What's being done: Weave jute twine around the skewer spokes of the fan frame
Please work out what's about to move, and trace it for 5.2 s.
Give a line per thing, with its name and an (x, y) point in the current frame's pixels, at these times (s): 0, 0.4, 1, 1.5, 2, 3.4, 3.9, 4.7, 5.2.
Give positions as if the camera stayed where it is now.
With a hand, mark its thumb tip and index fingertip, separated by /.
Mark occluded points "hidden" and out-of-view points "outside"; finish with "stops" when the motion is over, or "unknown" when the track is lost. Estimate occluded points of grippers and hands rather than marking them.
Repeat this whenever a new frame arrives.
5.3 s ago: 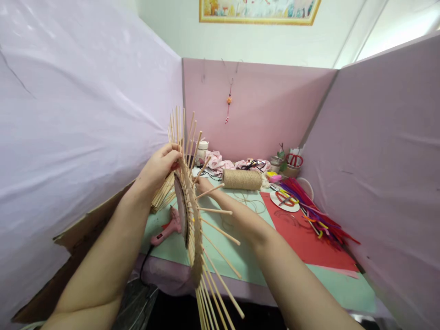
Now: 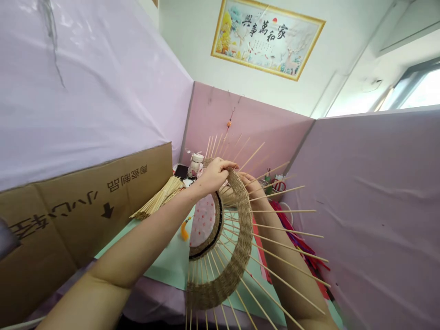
strand of jute twine: hidden (251, 168) (244, 166) (242, 165) (240, 163) (237, 167) (235, 163) (235, 165) (238, 165)
left hand: (225, 171)/(237, 167) (233, 173)/(248, 167) (233, 173)/(240, 165) (239, 165)/(238, 169) (239, 167)/(238, 167) (235, 167)/(235, 170) (236, 165)/(233, 170) (225, 165)/(231, 164) (231, 163)/(236, 165)
right hand: (235, 173)/(234, 175) (247, 165)/(250, 172) (244, 165)/(244, 168) (242, 163)/(244, 167) (238, 160)/(240, 164) (236, 177)/(235, 172) unknown

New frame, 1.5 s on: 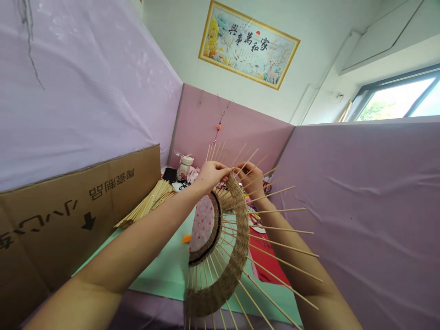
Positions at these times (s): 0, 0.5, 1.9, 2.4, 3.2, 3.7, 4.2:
left hand: (232, 169)/(231, 173) (233, 171)/(231, 171) (229, 171)/(229, 174) (230, 170)/(227, 174) (218, 169)/(224, 168) (224, 167)/(228, 169) (225, 169)/(232, 171)
right hand: (235, 167)/(236, 170) (231, 164)/(233, 168) (229, 181)/(228, 176) unknown

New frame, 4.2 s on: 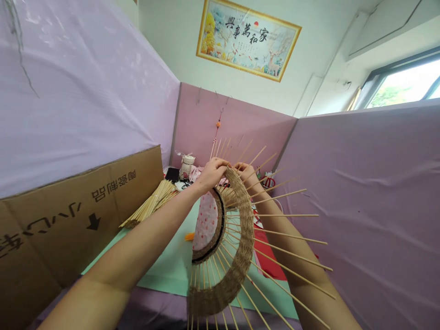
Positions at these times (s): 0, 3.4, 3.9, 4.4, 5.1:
strand of jute twine: (232, 166) (222, 166) (224, 164) (226, 164) (231, 159)

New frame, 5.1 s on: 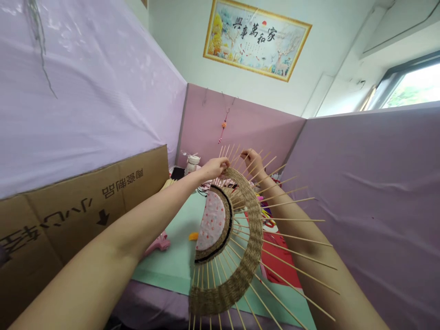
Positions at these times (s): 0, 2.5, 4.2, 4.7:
pink hot glue gun: (160, 243) (160, 243) (188, 170) (203, 164)
strand of jute twine: (237, 159) (227, 160) hidden (229, 159)
left hand: (225, 167)/(229, 169) (225, 164)/(220, 163) (191, 168)/(199, 179) (209, 160)/(212, 172)
right hand: (240, 154)/(240, 156) (227, 155)/(226, 159) unknown

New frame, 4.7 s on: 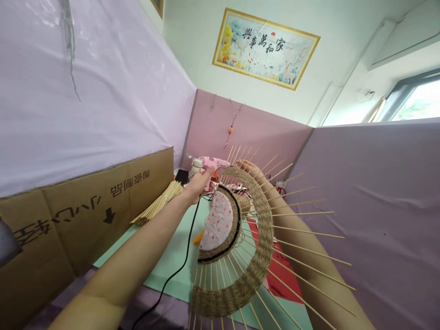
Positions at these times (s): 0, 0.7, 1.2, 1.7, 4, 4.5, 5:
pink hot glue gun: (210, 168) (213, 168) (213, 168) (213, 169) (176, 246) stops
left hand: (216, 164)/(218, 176) (218, 164)/(217, 178) (218, 164)/(216, 179) (218, 165)/(215, 180) (231, 165)/(231, 169) (237, 166)/(235, 171) (240, 166)/(232, 166)
right hand: (238, 165)/(236, 162) (238, 157)/(236, 157) (240, 161)/(238, 159) (242, 176)/(242, 167) unknown

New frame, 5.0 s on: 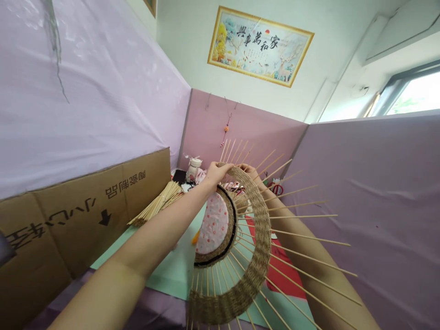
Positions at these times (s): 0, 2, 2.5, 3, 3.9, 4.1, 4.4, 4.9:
strand of jute twine: hidden (232, 152) (229, 157) (226, 162) (217, 162) (221, 161) (223, 160) (217, 158)
left hand: (235, 164)/(228, 164) (238, 163)/(232, 167) (229, 163)/(224, 160) (222, 158)/(223, 162) (220, 161)/(217, 162) (223, 158)/(221, 161) (225, 159)/(222, 161) (219, 152)/(220, 161)

